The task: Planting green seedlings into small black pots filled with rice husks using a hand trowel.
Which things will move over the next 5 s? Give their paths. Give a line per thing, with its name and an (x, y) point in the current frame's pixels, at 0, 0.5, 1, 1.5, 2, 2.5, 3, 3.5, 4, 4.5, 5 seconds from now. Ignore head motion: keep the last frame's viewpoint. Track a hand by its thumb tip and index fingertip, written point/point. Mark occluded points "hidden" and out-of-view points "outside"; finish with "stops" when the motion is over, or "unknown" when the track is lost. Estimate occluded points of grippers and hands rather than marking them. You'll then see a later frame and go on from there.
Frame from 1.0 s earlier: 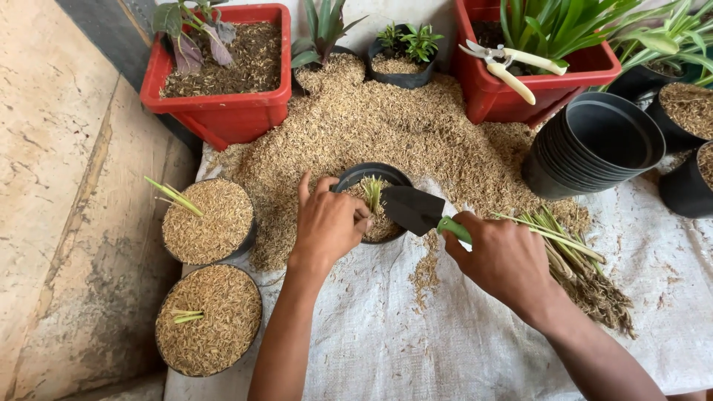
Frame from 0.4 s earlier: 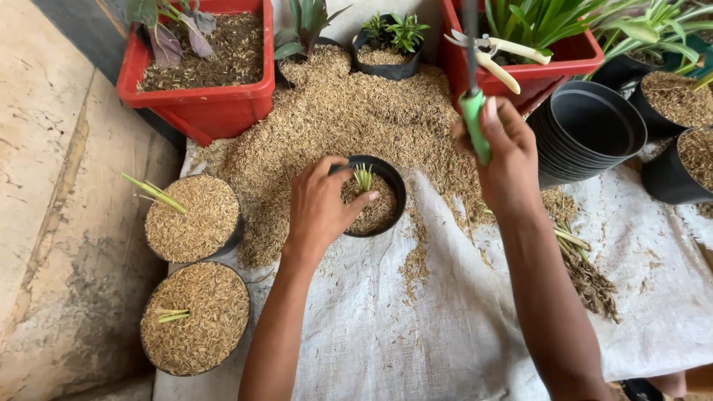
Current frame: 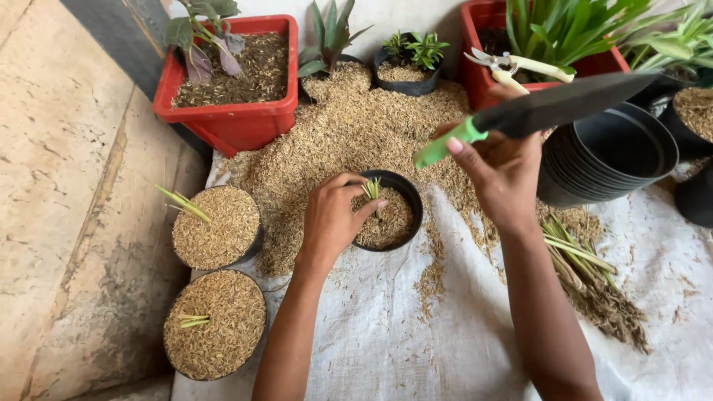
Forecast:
hand trowel with green handle: (524, 117) (444, 173) (413, 197) (406, 205) (393, 207) (398, 216) (415, 197) (417, 193) (424, 201) (429, 200) (440, 201)
small black pot with seedling: (383, 211) (383, 211) (383, 211) (383, 211) (383, 211) (383, 211) (383, 211) (383, 211) (383, 211) (385, 210) (403, 205)
left hand: (381, 204)/(367, 198) (384, 202)/(374, 193) (380, 199)/(374, 194) (381, 199)/(373, 193) (379, 200)/(373, 191) (386, 200)/(375, 191) (384, 200)/(372, 192) (385, 200)/(375, 195) (384, 199)/(373, 195) (412, 267)/(363, 170) (420, 254)/(371, 170)
right hand: (445, 138)/(483, 95) (439, 169)/(474, 120) (416, 196)/(435, 174) (417, 203)/(417, 188) (413, 207)/(401, 194) (417, 214)/(408, 206) (435, 193)/(432, 182) (435, 191)/(426, 176) (439, 193)/(436, 183) (442, 197)/(435, 183) (454, 197)/(449, 177)

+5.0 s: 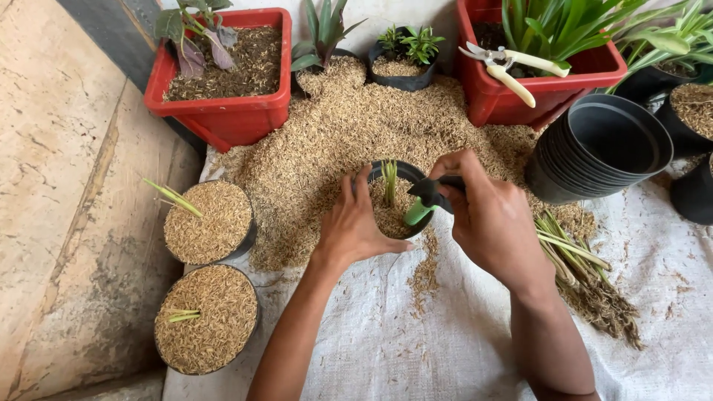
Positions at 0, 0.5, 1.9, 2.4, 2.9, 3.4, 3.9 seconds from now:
hand trowel with green handle: (429, 195) (409, 202) (387, 191) (387, 188) (387, 181) (400, 198) (402, 187)
small black pot with seedling: (396, 200) (393, 201) (380, 203) stops
left hand: (412, 250)/(363, 166) (398, 258)/(369, 169) (410, 248)/(342, 184) (405, 246)/(341, 180) stops
right hand: (443, 191)/(437, 171) (427, 200)/(409, 186) (401, 192)/(393, 176) (400, 188)/(392, 172) (405, 183)/(401, 171) (412, 192)/(405, 176) (417, 183)/(408, 169)

